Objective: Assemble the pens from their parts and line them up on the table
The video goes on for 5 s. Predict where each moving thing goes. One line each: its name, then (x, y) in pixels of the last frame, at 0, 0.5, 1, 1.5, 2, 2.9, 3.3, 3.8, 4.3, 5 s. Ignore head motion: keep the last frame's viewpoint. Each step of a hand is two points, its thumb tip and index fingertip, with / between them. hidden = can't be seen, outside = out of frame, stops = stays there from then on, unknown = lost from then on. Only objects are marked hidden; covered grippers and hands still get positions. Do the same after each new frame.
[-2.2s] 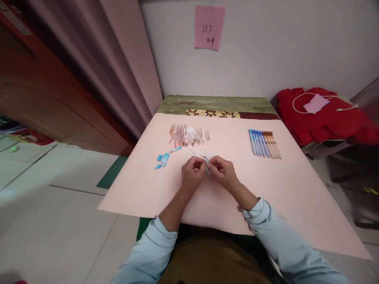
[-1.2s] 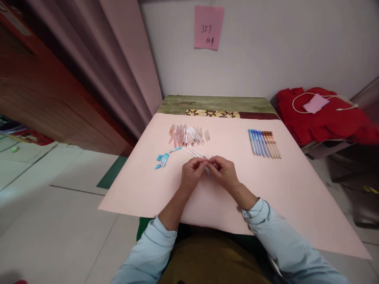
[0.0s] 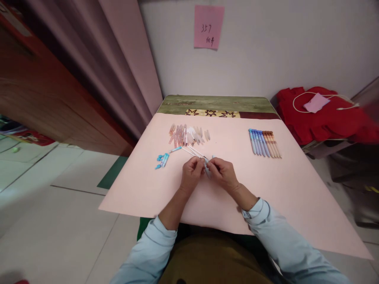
left hand: (204, 160)/(203, 168) (209, 163)/(208, 164) (208, 162)/(206, 164) (204, 160)/(204, 169) (205, 160)/(205, 169) (208, 164)/(207, 163) (208, 163)/(206, 164) (208, 162)/(208, 161) (207, 161)/(205, 163) (204, 159)/(202, 166)

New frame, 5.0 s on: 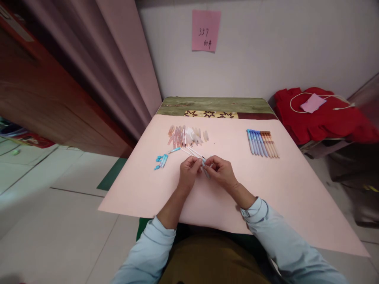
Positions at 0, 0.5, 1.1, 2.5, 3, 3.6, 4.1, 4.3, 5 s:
right hand: (205, 167)/(207, 166) (208, 162)/(208, 169) (207, 164)/(208, 168) (210, 161)/(210, 169) (209, 164)/(209, 164) (210, 161)/(210, 164) (211, 160)/(212, 164) (211, 160)/(213, 167) (207, 163)/(210, 171)

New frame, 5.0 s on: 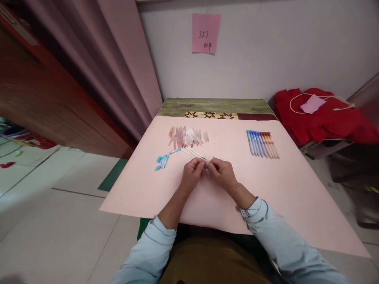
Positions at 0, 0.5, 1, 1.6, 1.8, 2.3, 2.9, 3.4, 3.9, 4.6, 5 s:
right hand: (207, 164)/(211, 172) (210, 162)/(211, 166) (209, 162)/(211, 167) (212, 160)/(212, 165) (212, 160)/(213, 165) (213, 160)/(213, 165) (210, 161)/(211, 164) (209, 162)/(209, 165) (210, 161)/(209, 160) (210, 161)/(211, 165) (212, 160)/(212, 165)

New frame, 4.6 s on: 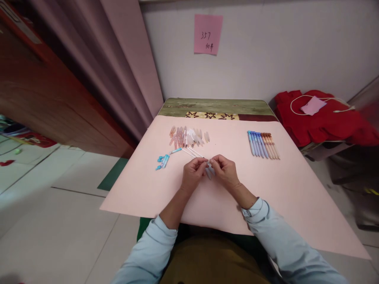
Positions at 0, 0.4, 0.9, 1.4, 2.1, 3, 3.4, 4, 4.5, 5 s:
small metal springs: (209, 161) (210, 162) (219, 157) (220, 154) (209, 152) stops
left hand: (208, 164)/(208, 162) (208, 163)/(207, 163) (204, 163)/(203, 165) (195, 160)/(195, 161) (190, 160)/(191, 161) (189, 160)/(190, 161) (190, 160)/(190, 161) (190, 161)/(190, 161) (152, 161)/(152, 162) (164, 164)/(163, 167)
right hand: (211, 161)/(212, 165) (213, 160)/(213, 165) (223, 154)/(222, 159) (222, 152)/(221, 156) (213, 151)/(212, 152) (217, 160)/(216, 160) (213, 162)/(209, 161) (210, 162)/(207, 162) (215, 160)/(212, 159) (217, 159)/(214, 158)

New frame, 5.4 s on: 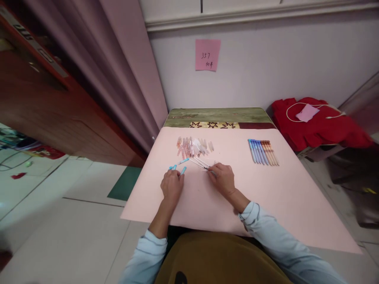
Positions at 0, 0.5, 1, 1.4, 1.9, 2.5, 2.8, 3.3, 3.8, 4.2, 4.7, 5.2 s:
light blue pen barrel section: (183, 170) (191, 165) (195, 169) (196, 170) (197, 170) (195, 171) (193, 170) (193, 170) (192, 169) (193, 170) stops
left hand: (182, 175)/(181, 178) (193, 169)/(193, 171) (197, 171)/(198, 170) (198, 172)/(199, 171) (198, 172)/(199, 171) (195, 171)/(197, 171) (192, 171)/(195, 171) (193, 171)/(195, 170) (191, 170)/(192, 169) (193, 171)/(195, 171) stops
right hand: (209, 171)/(209, 171) (207, 170)/(208, 172) (214, 175)/(214, 177) (208, 177)/(206, 176) (203, 177)/(203, 176) (203, 171)/(205, 171) (205, 162)/(202, 162) (200, 164)/(200, 167) (201, 166)/(201, 167) (200, 168)/(201, 166) (210, 162)/(208, 162) (201, 171)/(200, 171)

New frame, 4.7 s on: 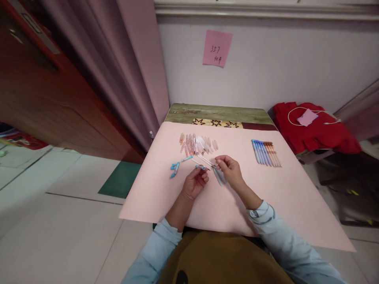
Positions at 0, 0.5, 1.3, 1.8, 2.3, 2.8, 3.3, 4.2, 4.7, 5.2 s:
left hand: (201, 168)/(202, 168) (201, 169)/(202, 169) (196, 167)/(198, 168) (193, 167)/(194, 167) (195, 167)/(195, 168) (197, 168)/(198, 166) (200, 170)/(200, 171) (200, 170)/(201, 168) stops
right hand: (218, 160)/(216, 160) (210, 170)/(208, 169) (215, 166)/(214, 166) (208, 170)/(207, 170) (203, 168)/(205, 169) (208, 167)/(210, 167) (207, 171)/(207, 171) (231, 169)/(230, 170) (230, 175)/(229, 176) (225, 173)/(228, 175)

